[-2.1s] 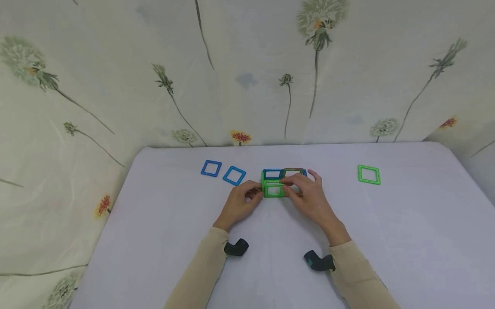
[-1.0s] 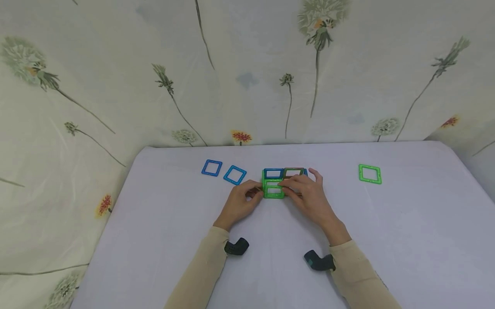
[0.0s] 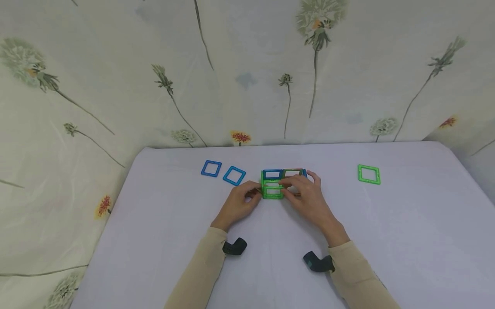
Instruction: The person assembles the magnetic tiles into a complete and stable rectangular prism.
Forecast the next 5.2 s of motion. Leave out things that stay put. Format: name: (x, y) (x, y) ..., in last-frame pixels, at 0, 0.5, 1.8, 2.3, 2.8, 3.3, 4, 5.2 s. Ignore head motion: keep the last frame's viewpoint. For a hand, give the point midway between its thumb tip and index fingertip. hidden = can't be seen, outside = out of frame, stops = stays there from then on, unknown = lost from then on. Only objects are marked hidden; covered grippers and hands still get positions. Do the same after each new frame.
right hand: (289, 187) (292, 184) (337, 164) (353, 162) (367, 166) (370, 171) (367, 176) (366, 179)

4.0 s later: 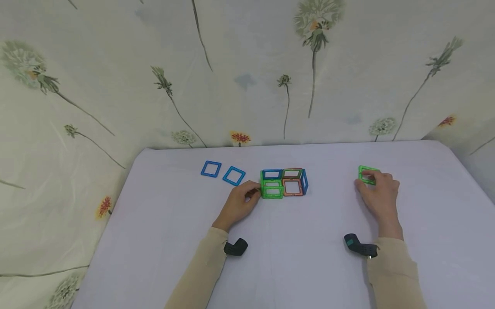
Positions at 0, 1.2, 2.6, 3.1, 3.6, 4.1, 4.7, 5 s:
green square magnetic tile: (368, 175) (366, 179) (365, 167) (359, 167) (360, 164) (353, 162) (342, 163) (337, 165)
right hand: (366, 175) (365, 178) (380, 167) (374, 166) (376, 163) (370, 160) (359, 161) (355, 163)

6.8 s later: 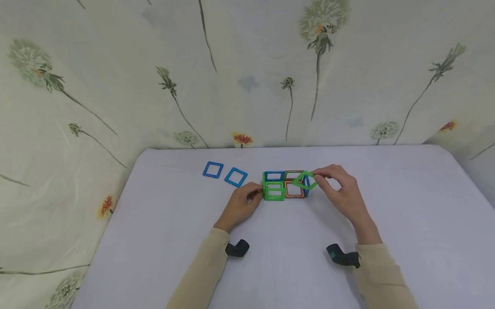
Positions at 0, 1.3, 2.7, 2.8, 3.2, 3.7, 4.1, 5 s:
green square magnetic tile: (306, 180) (297, 190) stops
left hand: (273, 191) (273, 191) (273, 191) (273, 191) (272, 189) (254, 176) stops
right hand: (321, 176) (310, 186) (308, 185) (311, 182) (316, 187) (312, 192) stops

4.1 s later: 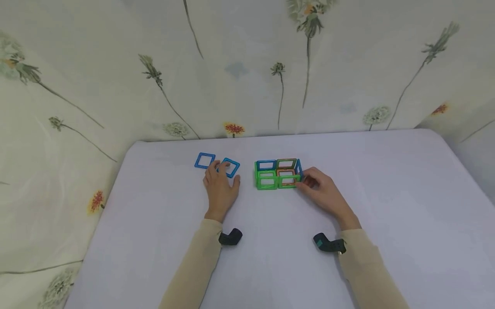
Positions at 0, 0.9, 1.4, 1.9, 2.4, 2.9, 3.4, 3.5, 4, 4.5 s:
light blue square magnetic tile: (230, 167) (233, 168) (234, 167) (235, 163) (239, 163) (243, 163) (246, 162) (249, 163) (259, 162) (269, 163)
left hand: (243, 169) (244, 167) (246, 168) (247, 166) (250, 165) (252, 165) (259, 168) (261, 169) (270, 170) (279, 170)

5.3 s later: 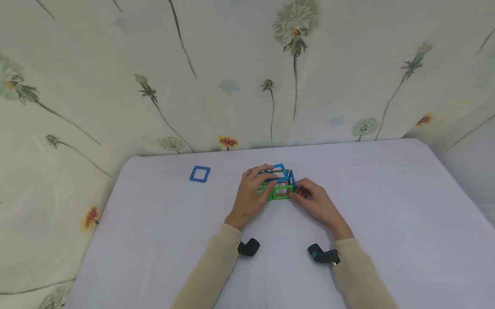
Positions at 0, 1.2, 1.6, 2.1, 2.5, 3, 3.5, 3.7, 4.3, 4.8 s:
left hand: (285, 180) (289, 182) (289, 182) (289, 183) (290, 183) (288, 182) (266, 169) (251, 164) (213, 165) (215, 168)

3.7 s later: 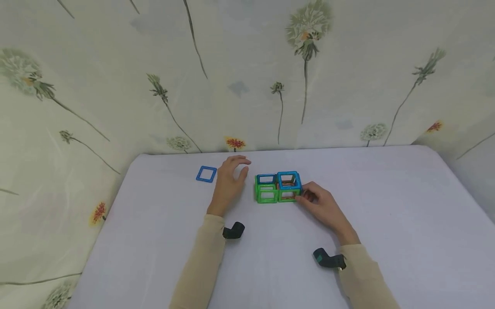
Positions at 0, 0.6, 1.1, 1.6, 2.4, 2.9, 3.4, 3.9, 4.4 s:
dark blue square magnetic tile: (207, 174) (207, 174) (208, 174) (216, 168) (246, 174) (251, 176) (257, 179) (261, 179) hidden
left hand: (258, 165) (220, 165) (221, 168) (230, 166) (260, 174) (265, 177) (270, 179) (274, 181) unknown

